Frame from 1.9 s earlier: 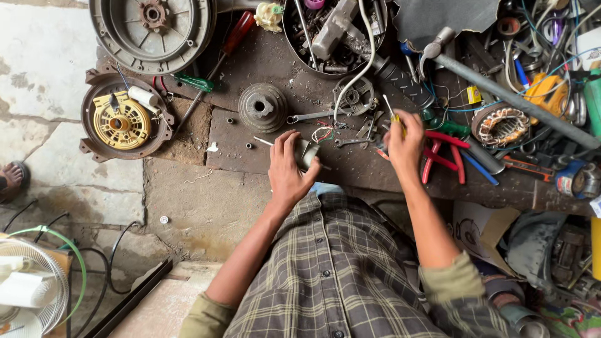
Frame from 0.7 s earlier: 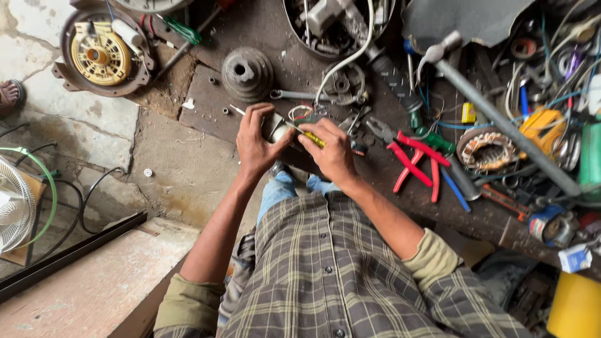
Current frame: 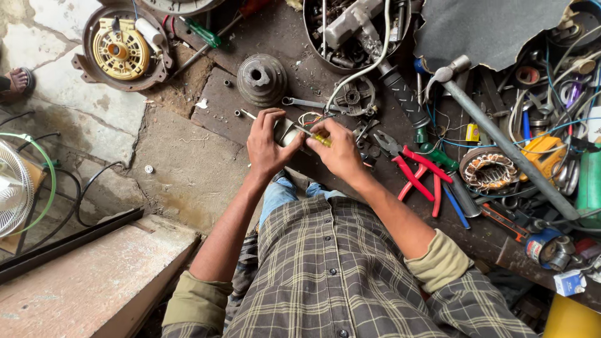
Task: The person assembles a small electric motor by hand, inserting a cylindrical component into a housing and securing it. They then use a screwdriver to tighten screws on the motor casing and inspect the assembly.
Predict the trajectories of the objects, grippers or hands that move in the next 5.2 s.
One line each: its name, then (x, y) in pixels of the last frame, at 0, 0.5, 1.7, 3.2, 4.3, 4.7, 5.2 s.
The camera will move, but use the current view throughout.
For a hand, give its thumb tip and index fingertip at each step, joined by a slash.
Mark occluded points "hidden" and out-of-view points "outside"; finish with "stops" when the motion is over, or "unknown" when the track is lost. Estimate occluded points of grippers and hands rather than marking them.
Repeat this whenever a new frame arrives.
yellow-handled screwdriver: (317, 137) (316, 134) (306, 127) (300, 114) (312, 127) (310, 157) (300, 151)
left hand: (302, 132)/(283, 113) (275, 122)/(278, 111) (281, 129)/(273, 105) (283, 119)/(276, 105) (290, 146)/(276, 103) (285, 153)/(260, 132) (282, 141)/(264, 126)
right hand: (307, 137)/(314, 130) (305, 134)/(319, 132) (293, 132)/(306, 122) (308, 121)/(303, 109) (303, 127)/(307, 117) (302, 159)/(309, 150) (293, 156)/(297, 145)

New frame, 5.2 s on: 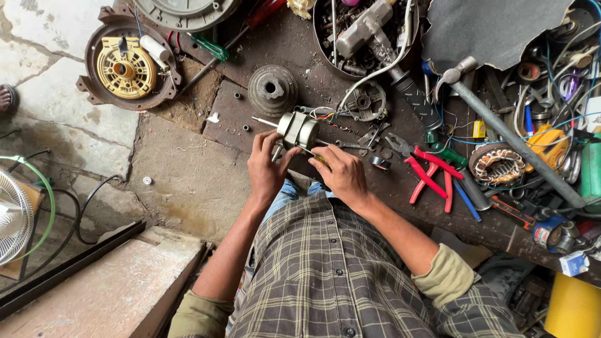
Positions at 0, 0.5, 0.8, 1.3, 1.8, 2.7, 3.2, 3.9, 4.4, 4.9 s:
yellow-handled screwdriver: (317, 157) (314, 149) (309, 139) (305, 138) (316, 143) (315, 146) (314, 147) (310, 143) (320, 145) (309, 142)
left hand: (299, 148)/(280, 135) (298, 141)/(279, 129) (297, 140)/(279, 128) (296, 138)/(279, 126) (297, 140)/(279, 124) (300, 142)/(285, 131) (300, 142)/(285, 132) (280, 141)/(282, 132) (281, 144)/(286, 134) (280, 139)/(284, 135)
right hand: (311, 162)/(315, 151) (309, 154)/(312, 144) (310, 145)/(316, 136) (307, 140)/(320, 141) (309, 145)/(319, 144) (317, 142)/(323, 153) (313, 152)/(326, 151) (315, 146)/(319, 135) (324, 145)/(316, 136) (314, 151)/(314, 141)

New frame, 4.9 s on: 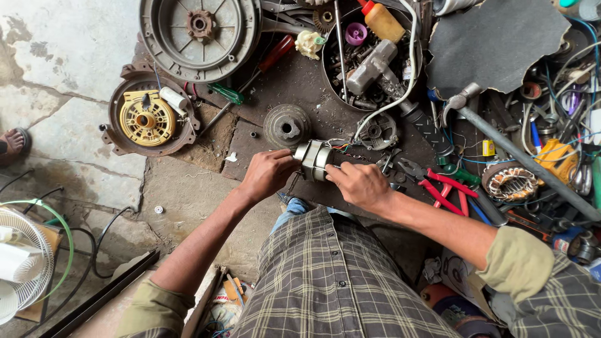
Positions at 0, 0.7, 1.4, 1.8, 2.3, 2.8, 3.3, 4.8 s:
small silver electric motor: (314, 159) (315, 157) (314, 156) (315, 154) (320, 157) (326, 162) (326, 184) (326, 167)
yellow-handled screwdriver: (324, 170) (334, 171) (325, 162) (330, 161) (355, 152) (376, 183) (363, 193) (349, 168)
left hand: (296, 169)/(299, 164) (298, 165)/(293, 160) (297, 162)/(294, 161) (296, 163)/(297, 158) (293, 178)/(301, 148) (320, 159)/(318, 143) (328, 154)/(309, 163) (338, 167)/(314, 149)
right hand: (330, 179)/(329, 169) (340, 170)/(330, 159) (328, 166)/(330, 164) (328, 159)/(328, 165) (362, 154)/(353, 156) (365, 180)/(365, 173) (352, 191)/(354, 178) (345, 172)/(345, 159)

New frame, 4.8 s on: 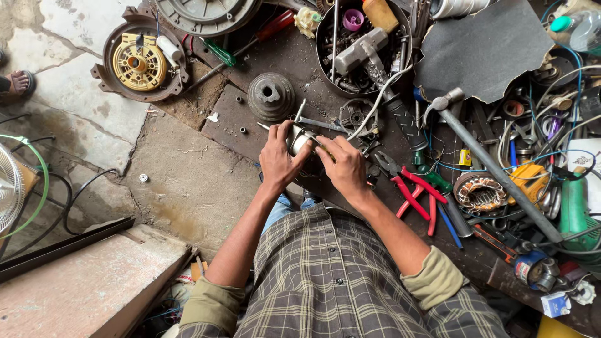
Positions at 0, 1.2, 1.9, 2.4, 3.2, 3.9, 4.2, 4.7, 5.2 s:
yellow-handled screwdriver: (322, 146) (323, 139) (313, 135) (323, 139) (316, 136) (322, 136) (316, 131) (313, 125) (321, 131)
right hand: (318, 150)/(319, 137) (313, 142)/(323, 132) (315, 139)/(328, 140) (312, 138)/(323, 134) (317, 141)/(328, 136) (323, 135)/(318, 124) (318, 137)/(320, 128) (325, 128)/(323, 115) (331, 136)/(322, 123)

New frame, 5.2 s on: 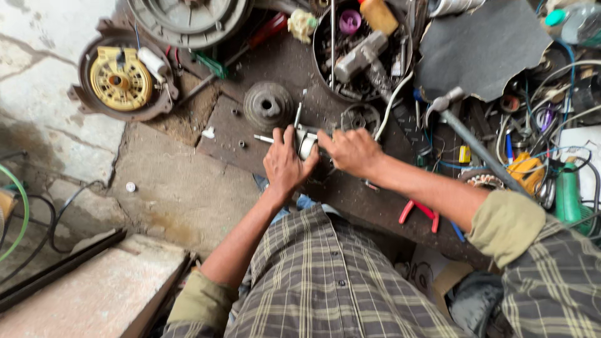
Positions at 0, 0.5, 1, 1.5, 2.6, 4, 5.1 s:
yellow-handled screwdriver: (321, 137) (324, 138) (314, 135) (341, 144) (329, 162) (329, 161) (323, 158)
left hand: (317, 145)/(292, 123) (317, 149)/(291, 122) (316, 149)/(291, 124) (322, 163)/(291, 133) (315, 160)/(290, 144) (317, 157)/(289, 147) (319, 159)/(292, 149)
right hand: (332, 141)/(322, 128) (329, 139)/(322, 126) (317, 140)/(323, 137) (334, 144)/(335, 128) (325, 170)/(320, 156) (325, 168)/(331, 157) (323, 162)/(334, 160)

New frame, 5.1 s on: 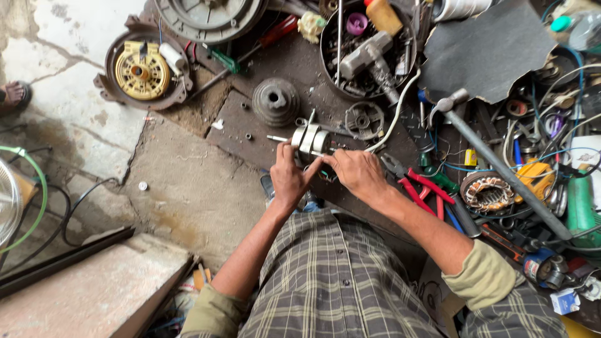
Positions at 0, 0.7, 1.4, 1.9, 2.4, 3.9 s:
right hand: (325, 159)/(337, 158) (326, 159)/(333, 150) (329, 162)/(332, 148) (327, 160)/(329, 161) (328, 160)/(340, 144) (325, 161)/(330, 154)

